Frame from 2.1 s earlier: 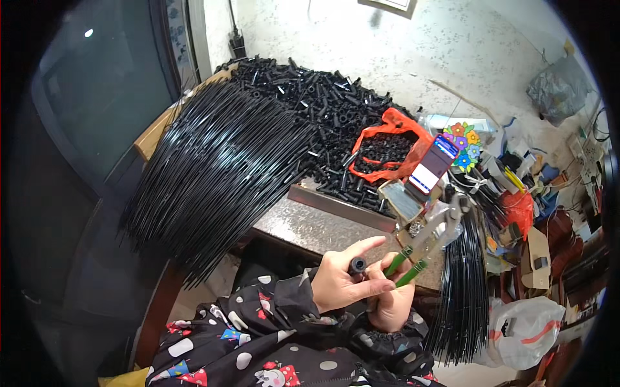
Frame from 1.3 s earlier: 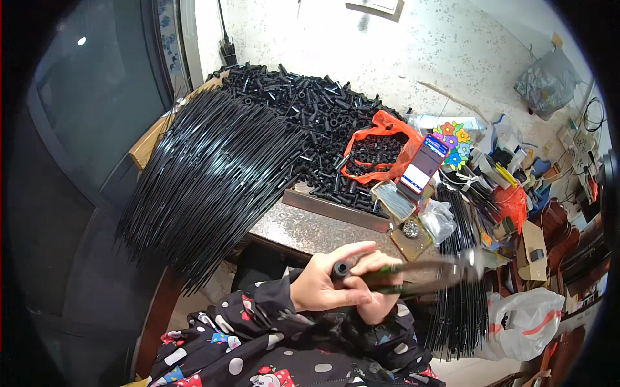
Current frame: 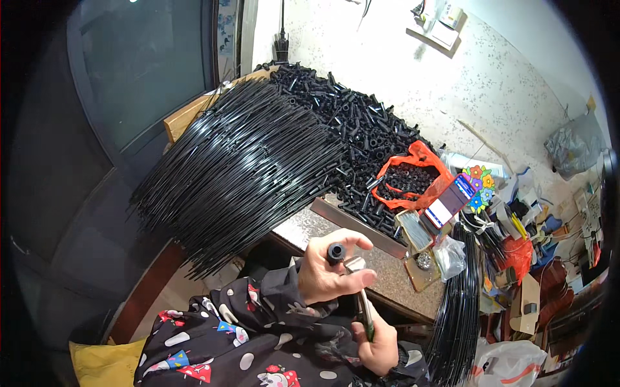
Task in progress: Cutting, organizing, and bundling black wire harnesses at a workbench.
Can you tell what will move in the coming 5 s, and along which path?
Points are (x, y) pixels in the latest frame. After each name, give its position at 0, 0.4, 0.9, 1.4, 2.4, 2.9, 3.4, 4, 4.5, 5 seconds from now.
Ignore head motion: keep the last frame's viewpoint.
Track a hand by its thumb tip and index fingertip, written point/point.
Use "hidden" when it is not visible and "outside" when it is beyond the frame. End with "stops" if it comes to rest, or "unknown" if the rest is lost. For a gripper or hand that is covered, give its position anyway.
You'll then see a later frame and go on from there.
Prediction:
green-handled pincers: (362, 302) (367, 280) (364, 266) (376, 269) stops
black umbrella rib assembly with plastic hub: (335, 256) (332, 249) (309, 249) (511, 261) hidden hidden hidden hidden hidden hidden
left hand: (370, 274)/(368, 248) (364, 246)/(365, 229) (318, 258)/(332, 212) (348, 190)/(353, 164) (317, 231)/(314, 218) stops
right hand: (354, 325)/(360, 297) (362, 308)/(364, 285) (361, 283)/(377, 274) (491, 304)/(506, 289) (421, 231)/(428, 215) (441, 231)/(448, 222) (471, 270)/(485, 261) (422, 229)/(427, 216) (427, 228)/(433, 219) (437, 229)/(445, 223)

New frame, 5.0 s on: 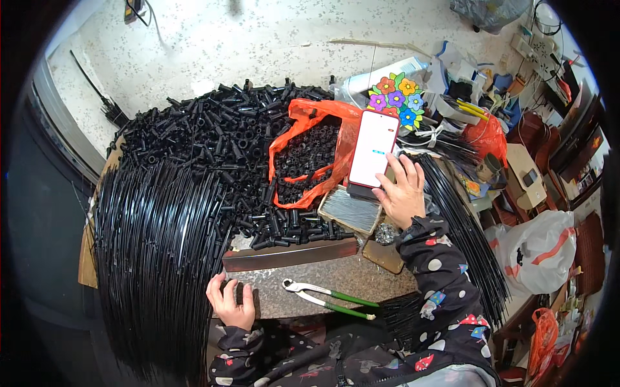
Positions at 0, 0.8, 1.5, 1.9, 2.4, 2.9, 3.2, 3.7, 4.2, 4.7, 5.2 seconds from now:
thick bundle of assembled black ribs: (463, 232) (463, 232) (452, 248) (469, 249) (564, 164) (587, 225) (577, 293) (555, 299) (495, 224) (433, 235) (432, 232)
left hand: (245, 287)/(236, 283) (245, 287)/(236, 283) (453, 276)/(420, 263) (468, 289)/(431, 257) (519, 243)/(516, 173) unknown
right hand: (376, 192)/(381, 179) (392, 173)/(400, 147) (469, 243)/(471, 238) (466, 276)/(464, 263) (519, 228)/(527, 193) unknown

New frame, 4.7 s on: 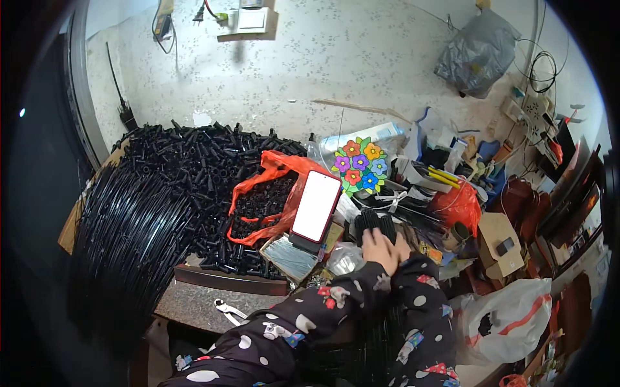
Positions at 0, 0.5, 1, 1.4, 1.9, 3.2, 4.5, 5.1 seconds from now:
green-handled pincers: (233, 313) (233, 313) (233, 313) (233, 313) (229, 325) (263, 323) (263, 330) (263, 330)
thick bundle of assembled black ribs: (379, 295) (383, 293) (381, 297) (390, 309) stops
small bunch of black umbrella ribs: hidden hidden hidden hidden hidden (118, 222) (170, 188) (186, 241)
left hand: (398, 246)/(377, 228) (339, 224)/(324, 192) (309, 284)/(293, 240) unknown
right hand: (387, 235)/(398, 226) (393, 246)/(407, 240) (384, 239)/(392, 229) (313, 269)/(321, 249) (258, 329)/(251, 317) (273, 327)/(271, 314) (273, 340)/(274, 317) (212, 320)/(210, 322)

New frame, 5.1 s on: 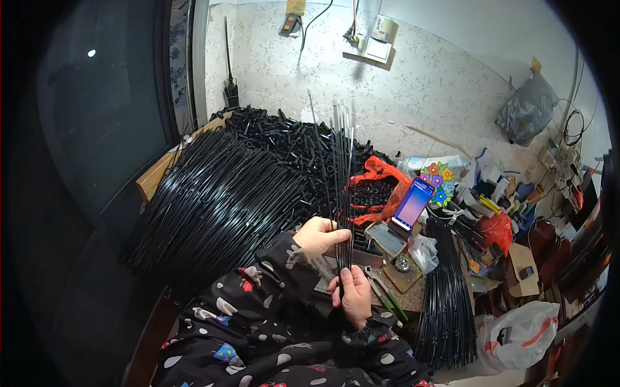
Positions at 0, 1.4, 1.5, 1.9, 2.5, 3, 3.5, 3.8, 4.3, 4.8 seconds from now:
small bunch of black umbrella ribs: (343, 203) (344, 289) (341, 274) (331, 274) (327, 272) (326, 269) (335, 257) (339, 249) (334, 252) (329, 261)
left hand: (347, 227)/(349, 235) (339, 307)/(348, 299) (336, 304)/(346, 295) (323, 299)/(332, 265) (330, 306)/(347, 298) (330, 303)/(344, 289) (347, 290)/(359, 284) (345, 287)/(358, 280) (353, 262)/(359, 255) (351, 271)/(357, 263)
right hand: (347, 269)/(338, 274) (361, 240)/(336, 249) (367, 224)/(344, 230) (389, 257)/(337, 272) (355, 244)/(346, 247) (332, 289)/(328, 275) (369, 235)/(360, 225) (383, 247)/(385, 246) (373, 264)/(370, 251) (371, 277)/(365, 260)

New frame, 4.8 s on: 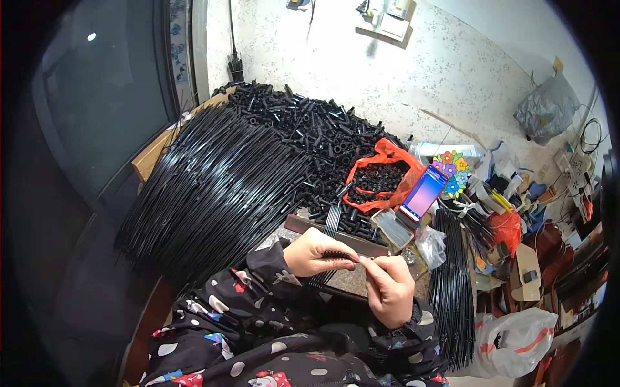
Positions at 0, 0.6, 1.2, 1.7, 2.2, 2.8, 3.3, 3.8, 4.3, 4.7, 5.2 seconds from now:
small bunch of black umbrella ribs: (325, 254) (323, 254) (324, 280) (312, 282) (311, 281) (314, 280) (313, 279) (314, 279) (316, 277) (316, 277) (312, 283)
thin silver wire: (359, 257) (356, 267) (341, 293) (333, 306) (334, 321) (335, 340) (332, 344) (327, 336) (323, 329) (319, 323) (320, 339)
left hand: (349, 267)/(356, 258) (352, 283)/(362, 270) (322, 300)/(337, 262) (309, 316)/(321, 273) (310, 312)/(322, 272) (311, 312)/(323, 272) (311, 311)/(323, 271) (309, 312)/(323, 271) (308, 312)/(324, 272) (313, 311)/(325, 272) (306, 318)/(321, 278)
right hand: (370, 275)/(365, 257) (369, 275)/(360, 260) (329, 326)/(312, 315) (391, 232)/(392, 231) (357, 224)/(355, 225) (347, 240)/(343, 235) (347, 238)/(343, 234) (357, 238)/(355, 232) (349, 236)/(346, 232) (387, 230)/(390, 229) (360, 237)/(354, 229)

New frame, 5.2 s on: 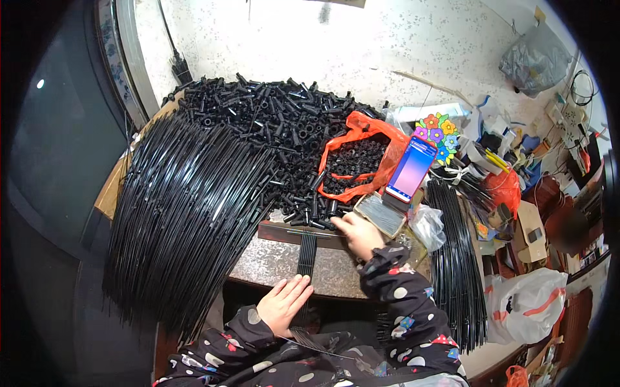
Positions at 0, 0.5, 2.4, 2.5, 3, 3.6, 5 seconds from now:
small bunch of black umbrella ribs: (302, 293) (304, 294) (301, 294) (304, 296) (300, 255) (376, 278) (325, 294)
thin silver wire: (323, 351) (341, 364) hidden hidden hidden hidden hidden
thin silver wire: (312, 233) (309, 232) (312, 235) hidden hidden hidden (318, 275)
left hand: (304, 330)/(312, 287) (302, 329)/(313, 285) (308, 330)/(314, 292) (304, 326)/(317, 292) (307, 280)/(310, 282) (324, 330)/(329, 303) (277, 192)/(277, 188)
right hand: (348, 231)/(339, 223) (337, 236)/(331, 231) (309, 338)/(286, 314) (334, 355)/(314, 347) (326, 326)/(323, 312) (378, 271)/(363, 260) (322, 279)/(315, 278)

